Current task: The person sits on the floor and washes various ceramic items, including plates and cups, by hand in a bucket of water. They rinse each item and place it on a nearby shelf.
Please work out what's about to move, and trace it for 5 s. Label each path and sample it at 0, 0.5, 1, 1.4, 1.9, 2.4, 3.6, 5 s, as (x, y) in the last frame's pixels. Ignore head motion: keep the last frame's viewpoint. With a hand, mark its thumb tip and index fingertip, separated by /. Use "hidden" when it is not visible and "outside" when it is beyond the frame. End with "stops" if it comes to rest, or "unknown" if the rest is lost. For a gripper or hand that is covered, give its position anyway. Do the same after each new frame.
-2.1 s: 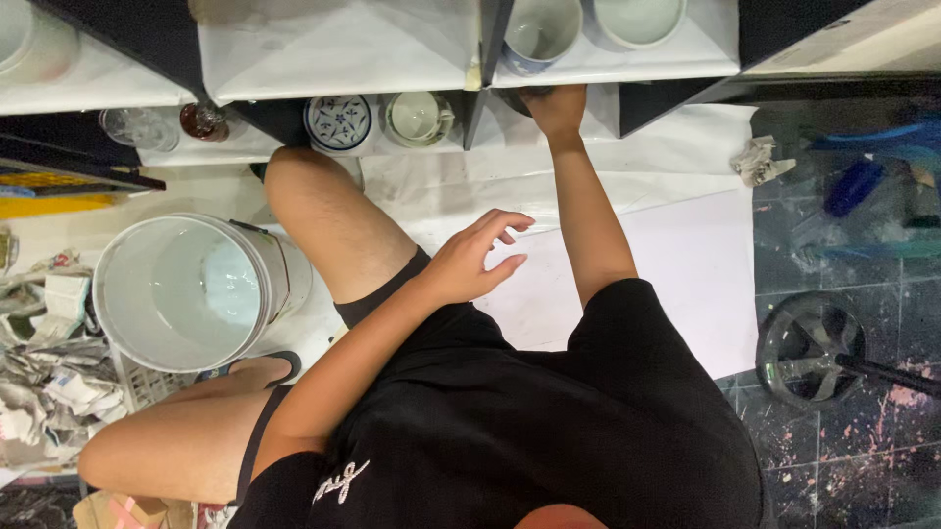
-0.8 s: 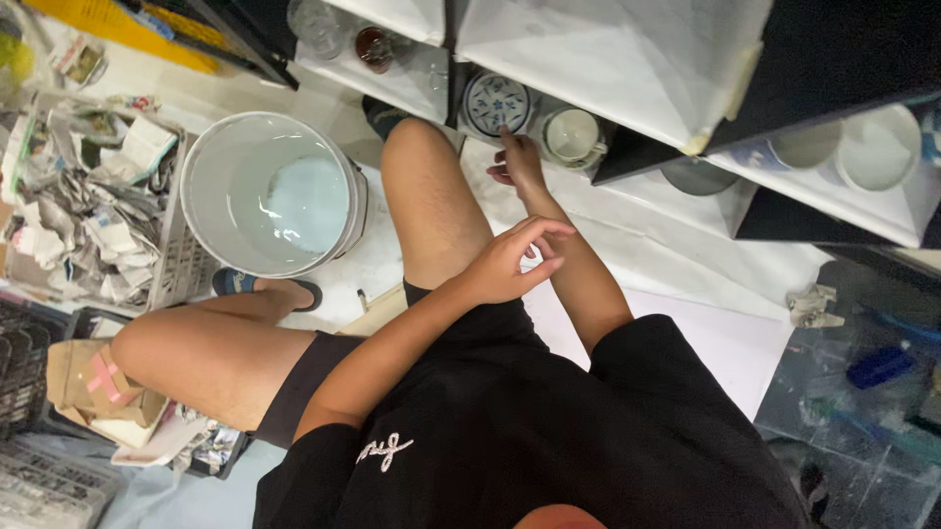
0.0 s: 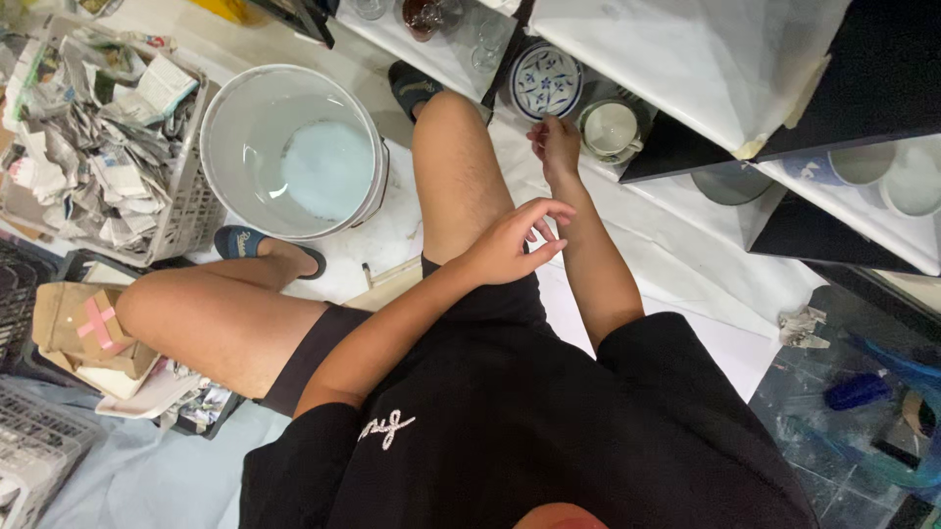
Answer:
blue floral patterned saucer: (545, 81) (372, 177) outside outside (66, 188) (15, 207) outside (25, 231)
left hand: (561, 246)/(574, 210) (470, 188)/(454, 156) (217, 201)/(239, 198) (184, 178)/(173, 186) (179, 178)/(164, 177) (169, 177)/(151, 171) (290, 182)/(265, 172) (317, 203)/(305, 190)
right hand: (548, 117)/(545, 122) (553, 166)/(548, 170) (252, 144)/(243, 131) (264, 127)/(267, 118) (307, 156)/(311, 156) (300, 165)/(303, 169) (291, 153)/(295, 146) (321, 162)/(320, 153)

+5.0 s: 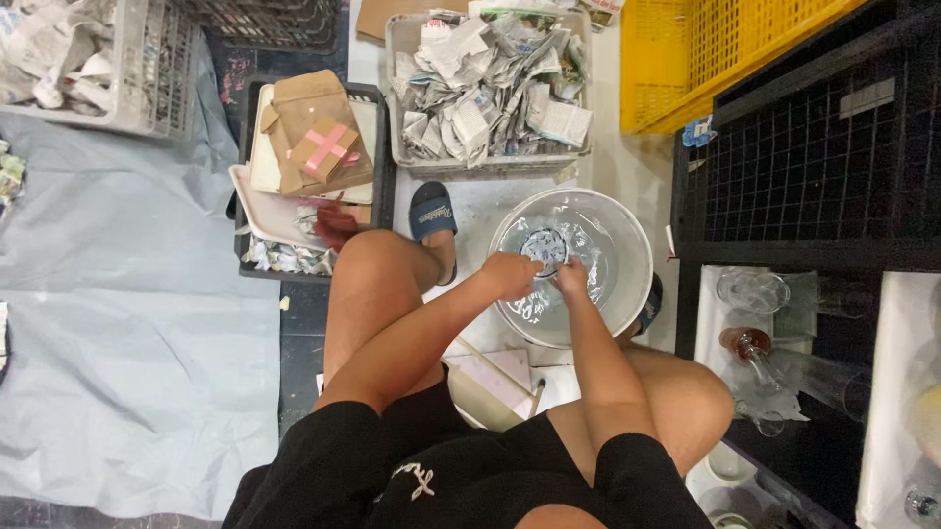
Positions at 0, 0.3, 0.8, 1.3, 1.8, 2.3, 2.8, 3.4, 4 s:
blue floral patterned saucer: (544, 253) (552, 252) (558, 252) (555, 253) (549, 259) (546, 242) (545, 245) (546, 251) (530, 266)
left hand: (529, 290)/(535, 272) (527, 286)/(535, 269) (532, 261)/(524, 235) (544, 242)/(544, 223) (541, 247)/(541, 243) (531, 250)/(533, 228) (515, 246)/(526, 235) (524, 257)/(525, 224) (523, 274)/(528, 234)
right hand: (553, 257)/(558, 251) (561, 258)/(559, 252) (576, 262)/(573, 255) (575, 254)/(574, 247) (573, 253)/(565, 250) (583, 246)/(571, 242) (576, 251)/(568, 231) (567, 248)/(567, 240) (542, 259)/(547, 253)

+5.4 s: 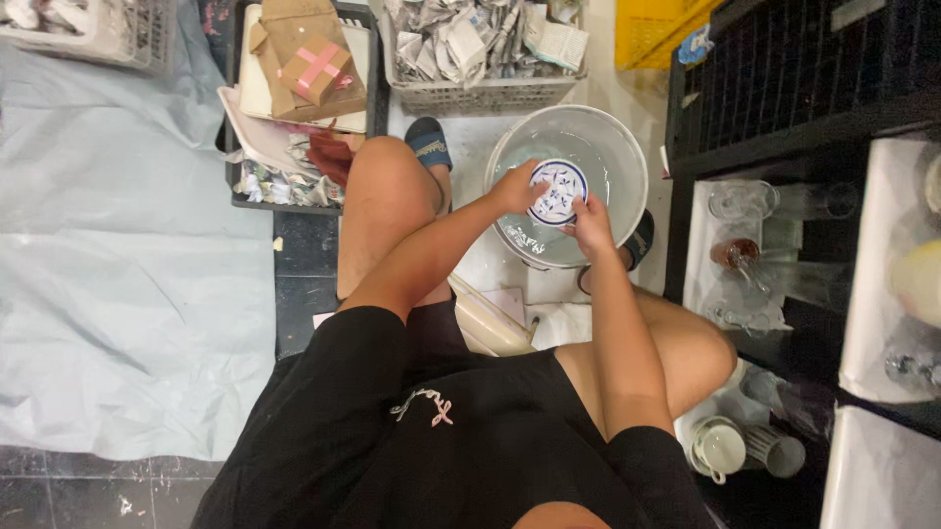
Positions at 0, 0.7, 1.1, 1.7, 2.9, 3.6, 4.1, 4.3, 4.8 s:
blue floral patterned saucer: (556, 191) (572, 184) (568, 186) (568, 172) (531, 216) (557, 176) (570, 185) (568, 184) (567, 176)
left hand: (547, 186)/(542, 167) (560, 180)/(560, 163) (559, 173)/(558, 166) (557, 151)/(556, 146) (534, 175)/(549, 147) (549, 175)/(543, 155) (569, 186)/(570, 162) (569, 171)/(572, 149) (570, 161)/(572, 139)
right hand: (575, 195)/(567, 193) (589, 186)/(591, 173) (593, 179)/(585, 175) (585, 175)/(583, 172) (547, 208)/(545, 206) (578, 169)/(573, 166) (587, 167)/(585, 165) (592, 166)/(587, 161) (582, 160)/(579, 154)

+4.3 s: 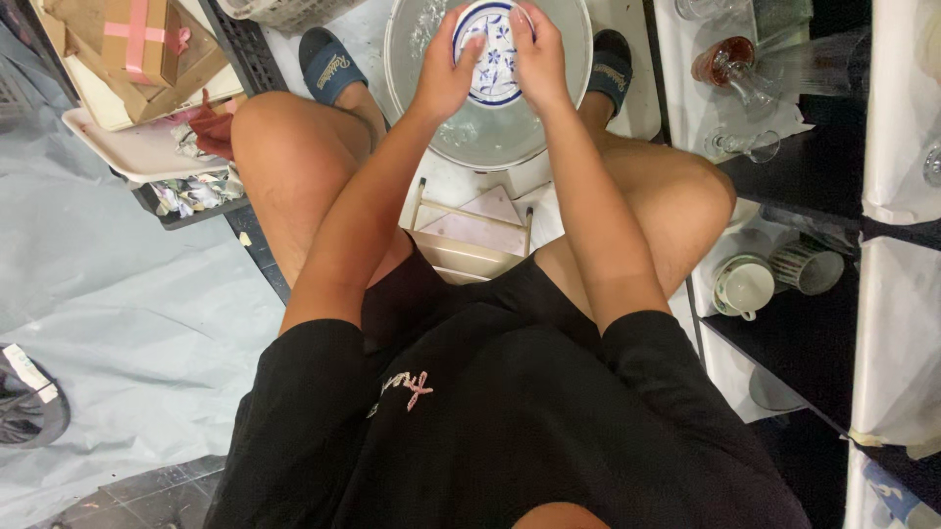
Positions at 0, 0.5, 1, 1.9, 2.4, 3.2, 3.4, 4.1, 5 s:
blue floral patterned saucer: (493, 53) (484, 46) (495, 19) (523, 18) (501, 17) (492, 27) (486, 18) (484, 26) (747, 330)
left hand: (485, 37)/(477, 4) (473, 30)/outside (471, 50)/(479, 5) (472, 35)/outside (465, 34)/outside (462, 34)/outside (460, 22)/outside (460, 32)/(458, 17) (690, 234)/(677, 235)
right hand: (512, 13)/(506, 6) (497, 11)/(493, 3) (511, 23)/(514, 6) (542, 6)/(549, 1) (513, 17)/(523, 19) (502, 13)/(510, 7) (507, 2)/(508, 2) (541, 1)/outside (737, 297)/(746, 278)

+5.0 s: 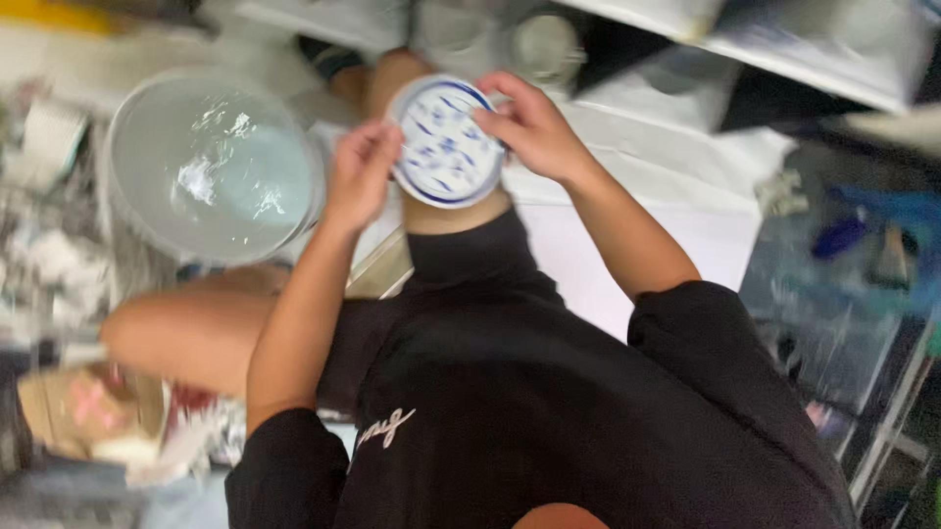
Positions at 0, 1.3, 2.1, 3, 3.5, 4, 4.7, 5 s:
blue floral patterned saucer: (445, 141) (731, 115) (731, 115) (731, 115) (731, 115) (731, 115) hidden hidden
plain white saucer: hidden (573, 21) (573, 21) (520, 59) (539, 100) outside (113, 195) (180, 195)
left hand: (398, 129)/(405, 137) (592, 204)/(599, 180) (583, 195)/(590, 174) (530, 184)/(516, 144) (495, 183)/(498, 164) (287, 233)/(301, 226) (231, 248)/(202, 241) (255, 246)/(230, 239)
right hand: (475, 116)/(473, 97) (640, 124)/(650, 120) (496, 124)/(509, 88) (528, 88)/(532, 92) (588, 98)/(596, 91) (333, 185)/(324, 144) (262, 147)/(258, 137) (298, 162)/(294, 155)

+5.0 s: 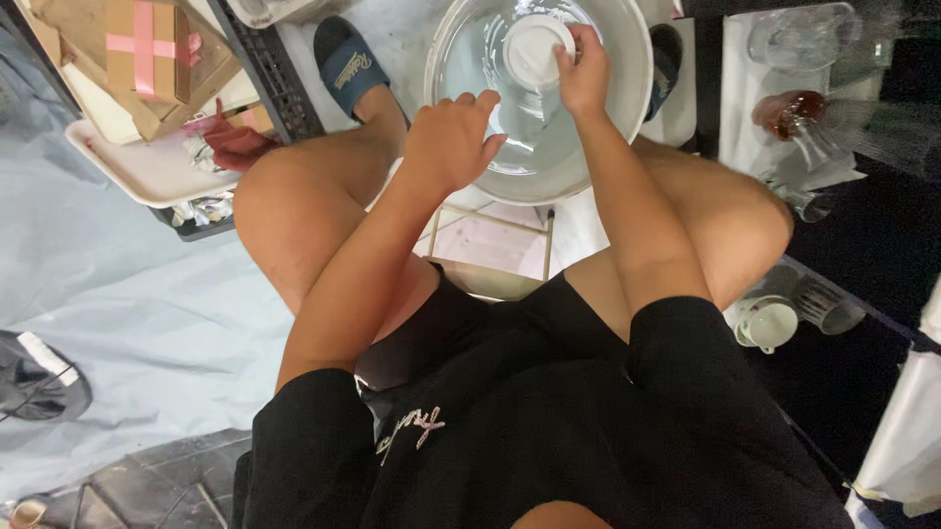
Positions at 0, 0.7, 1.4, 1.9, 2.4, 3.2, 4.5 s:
plain white saucer: (538, 51) (520, 115) (531, 113) (525, 79) (518, 75) (555, 222) (530, 204)
left hand: (498, 140)/(488, 104) (487, 133)/(480, 109) (477, 139)/(476, 119) (479, 149)/(473, 125) (472, 140)/(475, 122) (523, 102)/(512, 70) (481, 80)/(500, 70)
right hand: (558, 49)/(565, 39) (537, 70)/(536, 58) (536, 63)/(545, 46) (537, 51)/(547, 46) (529, 70)/(534, 56) (574, 99)/(571, 76) (569, 68)/(552, 52)

